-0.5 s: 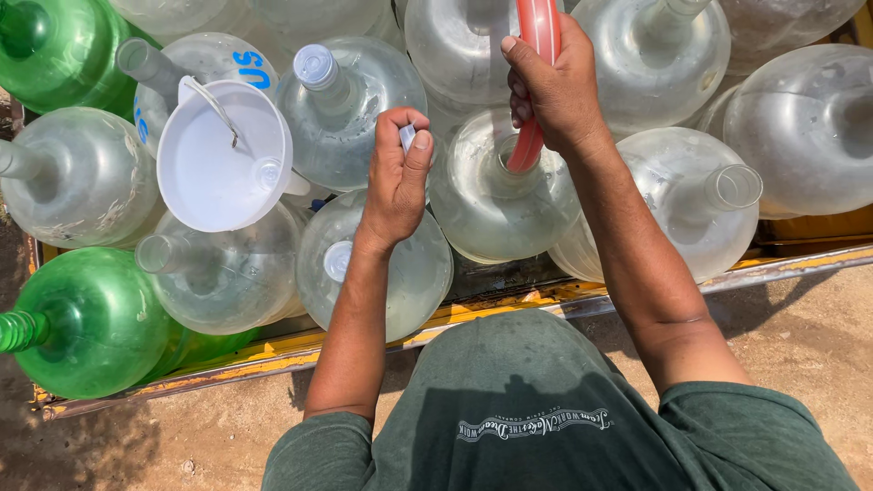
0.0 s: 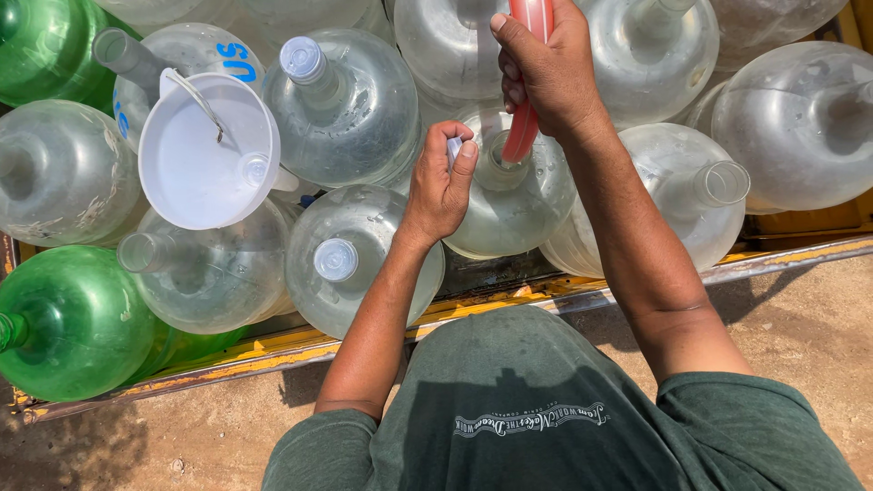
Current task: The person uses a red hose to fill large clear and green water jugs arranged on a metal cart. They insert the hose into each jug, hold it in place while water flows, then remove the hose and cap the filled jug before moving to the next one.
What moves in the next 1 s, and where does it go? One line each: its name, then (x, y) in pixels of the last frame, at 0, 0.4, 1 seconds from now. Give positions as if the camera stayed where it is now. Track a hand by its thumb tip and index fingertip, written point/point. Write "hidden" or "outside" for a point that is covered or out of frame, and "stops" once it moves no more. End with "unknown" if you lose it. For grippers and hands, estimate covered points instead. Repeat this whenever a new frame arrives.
red hose: (529, 71) (524, 70) outside
left hand: (470, 146)/(465, 136) (488, 155)/(471, 136) (521, 168)/(499, 131)
right hand: (496, 18)/(515, 25) (490, 12)/(509, 28) outside

